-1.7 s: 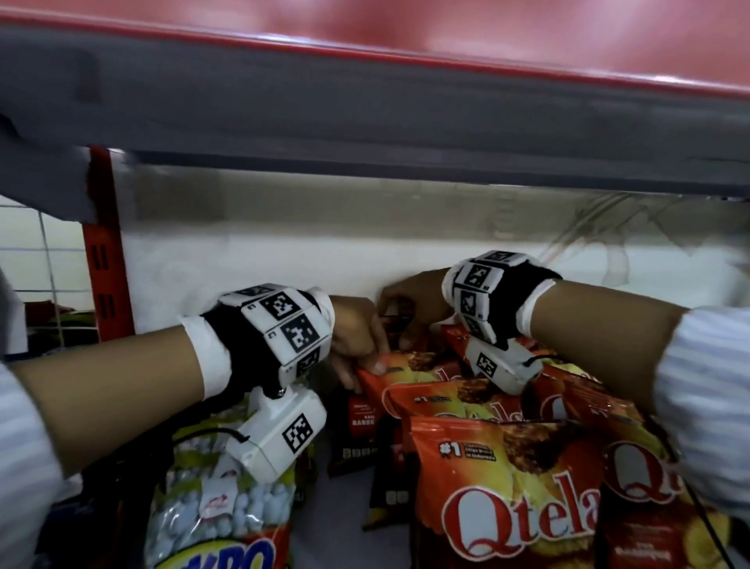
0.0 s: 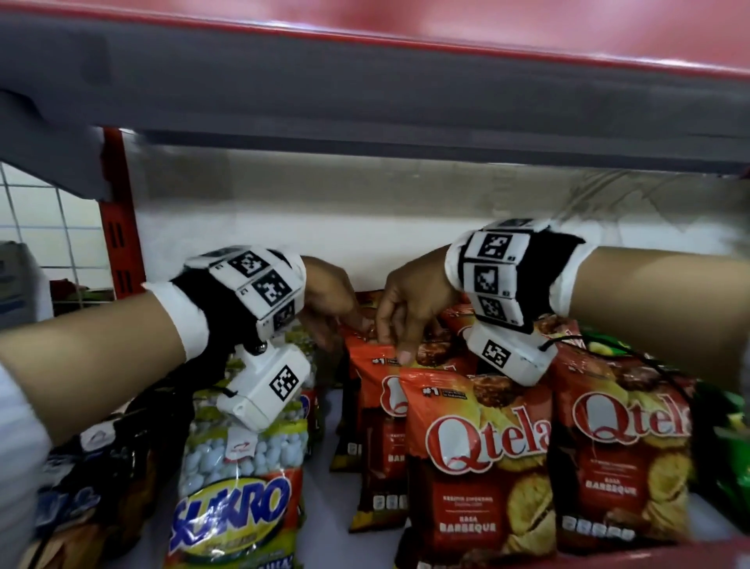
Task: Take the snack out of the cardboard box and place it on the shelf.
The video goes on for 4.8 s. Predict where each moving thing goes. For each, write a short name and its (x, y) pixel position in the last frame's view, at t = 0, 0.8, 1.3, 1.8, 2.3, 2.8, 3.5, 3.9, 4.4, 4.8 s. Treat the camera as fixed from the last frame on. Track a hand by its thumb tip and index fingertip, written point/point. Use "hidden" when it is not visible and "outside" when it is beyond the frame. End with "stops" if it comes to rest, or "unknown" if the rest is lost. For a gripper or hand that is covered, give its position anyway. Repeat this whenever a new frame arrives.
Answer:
red Qtela chip bag: (478, 463) (434, 446) (402, 448) stops
red Qtela chip bag: hidden hidden hidden (565, 341) (565, 341) (565, 341) (565, 341) (565, 341) (548, 365) (542, 355)
red Qtela chip bag: hidden hidden hidden (544, 336) (544, 336) (545, 341) (532, 329) (532, 343) (510, 337) (502, 328)
red Qtela chip bag: hidden (481, 325) (481, 325) (481, 325) (492, 311) (493, 317) (483, 312) (513, 313) (600, 314) (600, 314)
left hand: (357, 327)/(349, 326) (467, 466)/(473, 359) (484, 325)/(435, 301) (463, 287)/(458, 282) (466, 307)/(459, 295) (466, 308)/(464, 303) (463, 294)/(467, 298) (473, 298)/(471, 295) (491, 341)/(493, 330) (491, 325)/(506, 311)
right hand: (401, 358)/(390, 350) (672, 451)/(580, 356) (634, 441)/(554, 357) (574, 285)/(556, 286) (508, 279)/(492, 286) (553, 325)/(532, 317) (524, 313)/(519, 302) (516, 325)/(503, 315) (567, 385)/(540, 374) (572, 374)/(532, 354)

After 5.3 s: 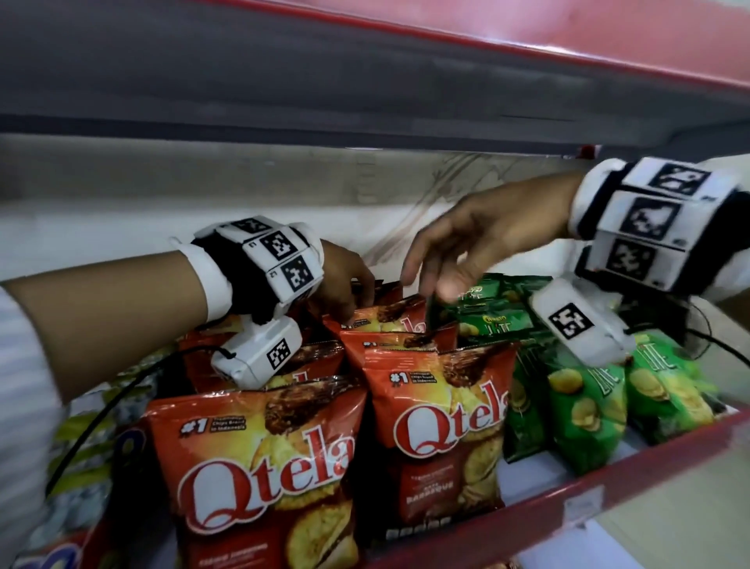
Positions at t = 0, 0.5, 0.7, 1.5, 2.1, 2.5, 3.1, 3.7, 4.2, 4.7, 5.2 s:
red Qtela chip bag: (264, 481) (264, 481) (264, 481) (286, 457) (287, 468) (292, 492) stops
red Qtela chip bag: (443, 434) (445, 434) (431, 430) (431, 422) (441, 431) stops
left hand: (353, 322)/(366, 308) (351, 317)/(364, 306) (353, 259)/(342, 266) (293, 521)/(300, 361) (290, 510)/(283, 360) (299, 481)/(288, 369) (555, 340)/(536, 339) (525, 258)/(510, 256) (509, 272)/(497, 268) (521, 274)/(512, 266) (524, 268)/(517, 263)
right hand: (432, 308)/(397, 292) (459, 410)/(396, 347) (452, 408)/(394, 331) (470, 453)/(410, 335) (483, 360)/(461, 315) (585, 393)/(548, 352) (724, 304)/(716, 305) (643, 263)/(626, 261) (572, 307)/(548, 291) (577, 293)/(557, 271) (566, 302)/(554, 278)

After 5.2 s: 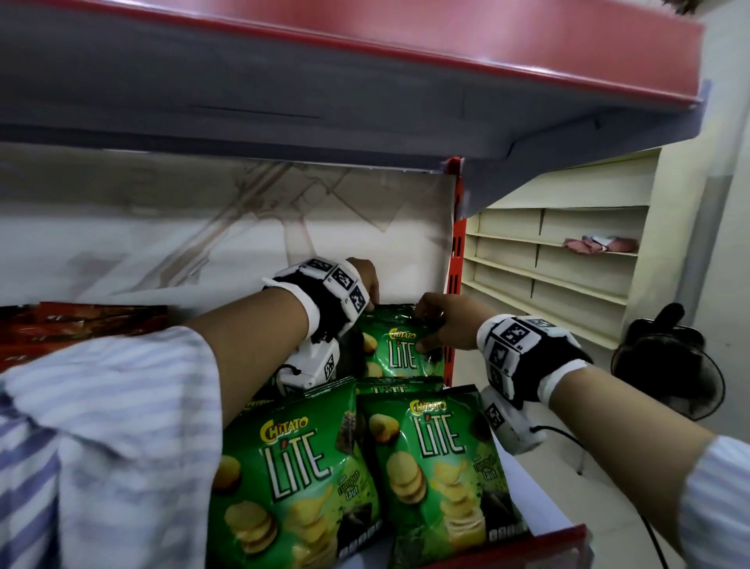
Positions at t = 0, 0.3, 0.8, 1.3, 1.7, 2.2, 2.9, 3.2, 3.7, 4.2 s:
green Chitato Lite bag: (293, 481) (293, 481) (293, 481) (293, 481) (293, 481) (293, 481) (293, 481) (305, 501) (402, 442) (447, 447)
green Chitato Lite bag: (441, 469) (441, 469) (441, 469) (441, 469) (441, 469) (440, 443) (430, 418) (382, 369) stops
green Chitato Lite bag: (401, 386) (401, 386) (398, 387) (415, 367) (420, 369) (410, 361) hidden hidden hidden hidden
green Chitato Lite bag: (401, 350) (397, 347) (398, 353) (399, 331) (413, 333) (413, 333) hidden hidden hidden hidden
green Chitato Lite bag: (215, 487) (215, 487) (215, 487) (215, 487) (215, 487) (215, 487) (215, 487) (215, 487) (215, 487) (256, 481)
left hand: (371, 301)/(375, 294) (384, 306)/(379, 301) (387, 350)/(382, 318) (401, 327)/(385, 313) (402, 370)/(380, 321) (397, 365)/(388, 314) (367, 295)/(349, 268) (324, 282)/(315, 264) (263, 290)/(262, 274) (237, 439)/(255, 386)
right hand: (416, 347)/(415, 315) (422, 336)/(426, 318) (412, 386)/(405, 377) (430, 349)/(437, 337) (425, 375)/(422, 339) (447, 458)/(426, 373) (408, 401)/(388, 298) (320, 521)/(288, 376) (414, 473)/(391, 358) (458, 460)/(444, 331)

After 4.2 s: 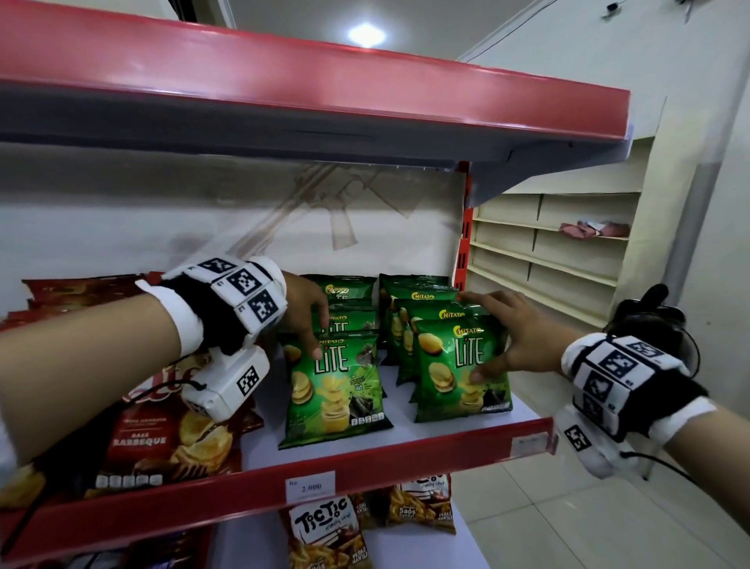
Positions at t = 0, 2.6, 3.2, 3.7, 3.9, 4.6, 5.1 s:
green Chitato Lite bag: (462, 366) (422, 357) (422, 357) (422, 357) (422, 357) (449, 373) (449, 369)
green Chitato Lite bag: (334, 387) (358, 353) (356, 362) (354, 361) (356, 362) (341, 368) (339, 364)
left hand: (318, 361)/(323, 330) (320, 286)/(322, 286) (345, 289)/(347, 285) (338, 262)/(324, 259) (342, 317)/(336, 303) (319, 320)/(319, 307) (330, 246)/(321, 276)
right hand: (469, 374)/(458, 291) (364, 354)/(357, 312) (359, 356)/(350, 312) (365, 292)/(368, 271) (419, 317)/(419, 289) (438, 369)/(426, 317) (432, 301)/(433, 300)

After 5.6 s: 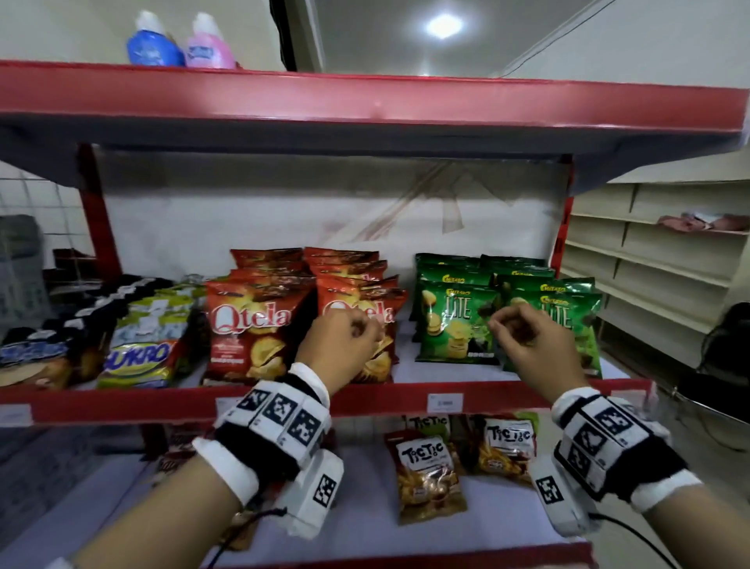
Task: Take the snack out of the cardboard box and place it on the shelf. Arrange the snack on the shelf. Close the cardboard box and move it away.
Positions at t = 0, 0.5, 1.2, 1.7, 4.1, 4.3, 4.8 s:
left hand: (379, 316)/(377, 346) (297, 456)/(298, 464) (349, 568)/(351, 565) outside outside outside outside
right hand: (492, 324)/(494, 326) (444, 463)/(444, 470) outside outside outside outside outside

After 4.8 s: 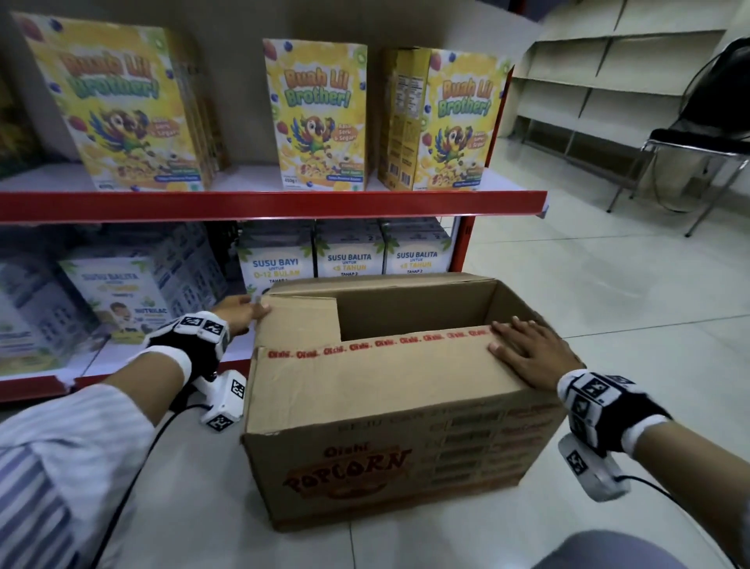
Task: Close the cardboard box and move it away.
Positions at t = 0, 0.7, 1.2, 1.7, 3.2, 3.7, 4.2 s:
Oishi popcorn cardboard box: (398, 393) (397, 394) (387, 411) (392, 408) (355, 396) (59, 453) outside
left hand: (271, 305)/(254, 301) (257, 316)/(273, 286) (221, 268)/(268, 292) (251, 306)/(273, 306) (201, 348)/(242, 375) unknown
right hand: (491, 345)/(494, 322) (490, 348)/(492, 323) (498, 340)/(526, 323) (533, 368)/(557, 346) (478, 318)/(491, 336) (289, 312)/(313, 332) (74, 304)/(142, 319)

